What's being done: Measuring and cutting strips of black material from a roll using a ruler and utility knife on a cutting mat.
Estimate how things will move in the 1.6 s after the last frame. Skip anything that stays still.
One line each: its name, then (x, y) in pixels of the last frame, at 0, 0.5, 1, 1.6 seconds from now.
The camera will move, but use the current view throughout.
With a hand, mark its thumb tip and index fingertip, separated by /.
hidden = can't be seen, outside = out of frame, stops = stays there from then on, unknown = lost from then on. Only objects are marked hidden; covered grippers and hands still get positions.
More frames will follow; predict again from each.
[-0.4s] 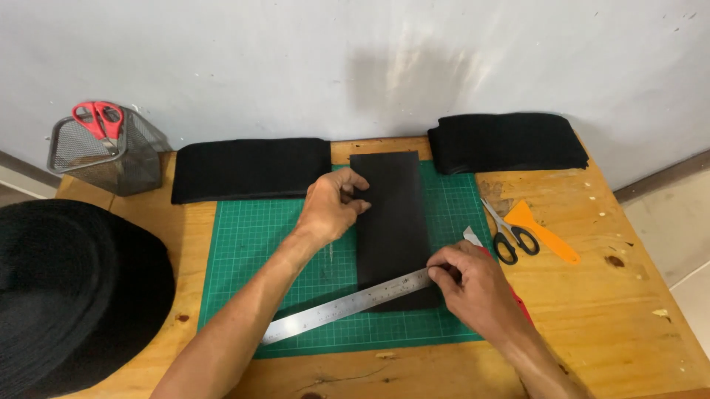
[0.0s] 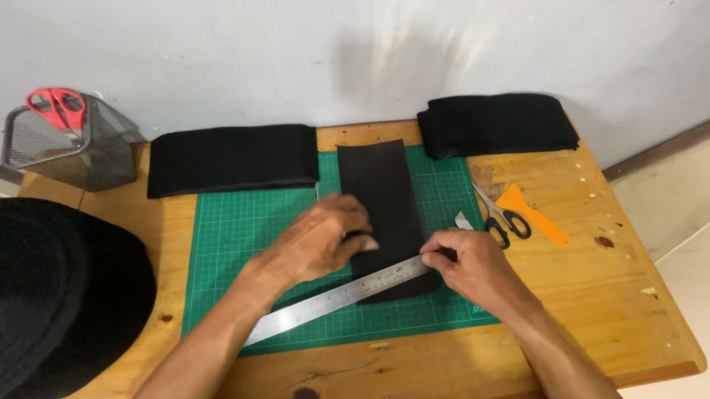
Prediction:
left hand: (371, 243)/(372, 231) (363, 283)/(369, 248) (367, 294)/(373, 246) (372, 289)/(369, 272)
right hand: (426, 258)/(424, 258) (425, 270)/(424, 267) (427, 287)/(419, 257) (435, 271)/(424, 265)

